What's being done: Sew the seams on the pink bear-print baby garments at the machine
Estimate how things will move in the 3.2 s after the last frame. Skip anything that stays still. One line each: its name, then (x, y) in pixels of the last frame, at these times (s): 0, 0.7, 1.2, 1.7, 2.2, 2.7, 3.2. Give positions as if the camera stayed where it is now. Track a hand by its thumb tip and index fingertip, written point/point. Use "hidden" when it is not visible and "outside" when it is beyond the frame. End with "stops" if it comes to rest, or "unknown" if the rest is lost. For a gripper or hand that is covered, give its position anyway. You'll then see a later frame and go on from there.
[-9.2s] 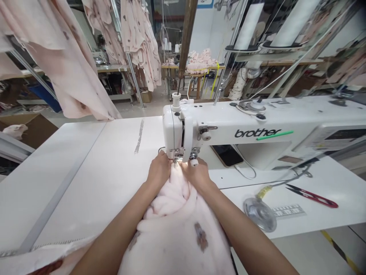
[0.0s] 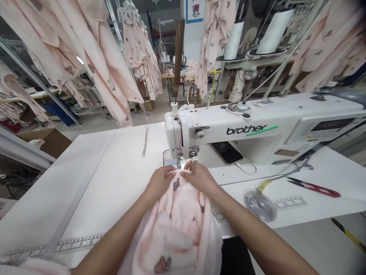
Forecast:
pink bear-print baby garment: (176, 228) (179, 217) (180, 203) (180, 214) (179, 221) (179, 215) (179, 214)
left hand: (175, 171)/(178, 174) (175, 165)/(177, 167) (174, 164)/(177, 166) (172, 164)/(175, 163) (174, 160)/(175, 160) stops
right hand: (184, 171)/(185, 173) (185, 164)/(187, 166) unknown

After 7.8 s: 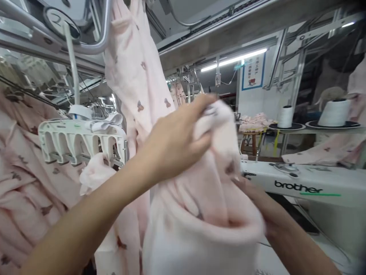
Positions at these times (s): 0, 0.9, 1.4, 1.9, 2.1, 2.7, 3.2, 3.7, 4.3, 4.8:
pink bear-print baby garment: (203, 210) (224, 254) (221, 260) (221, 256) (222, 254) (224, 250) (224, 246) (226, 242) (226, 251) (226, 256)
left hand: (204, 139)/(211, 110) (227, 224)/(226, 222) (219, 229)/(221, 216) (220, 217)/(217, 206) (224, 220)/(229, 213) (225, 204)/(228, 208) (225, 201)/(226, 205) (224, 200)/(225, 202) (224, 200)/(225, 201) (224, 198)/(223, 197)
right hand: (224, 178)/(213, 178) (237, 225)/(232, 225) (226, 229)/(228, 237) (233, 228)/(226, 226) (235, 227)/(225, 227) (234, 208)/(236, 211) (235, 205)/(237, 207) stops

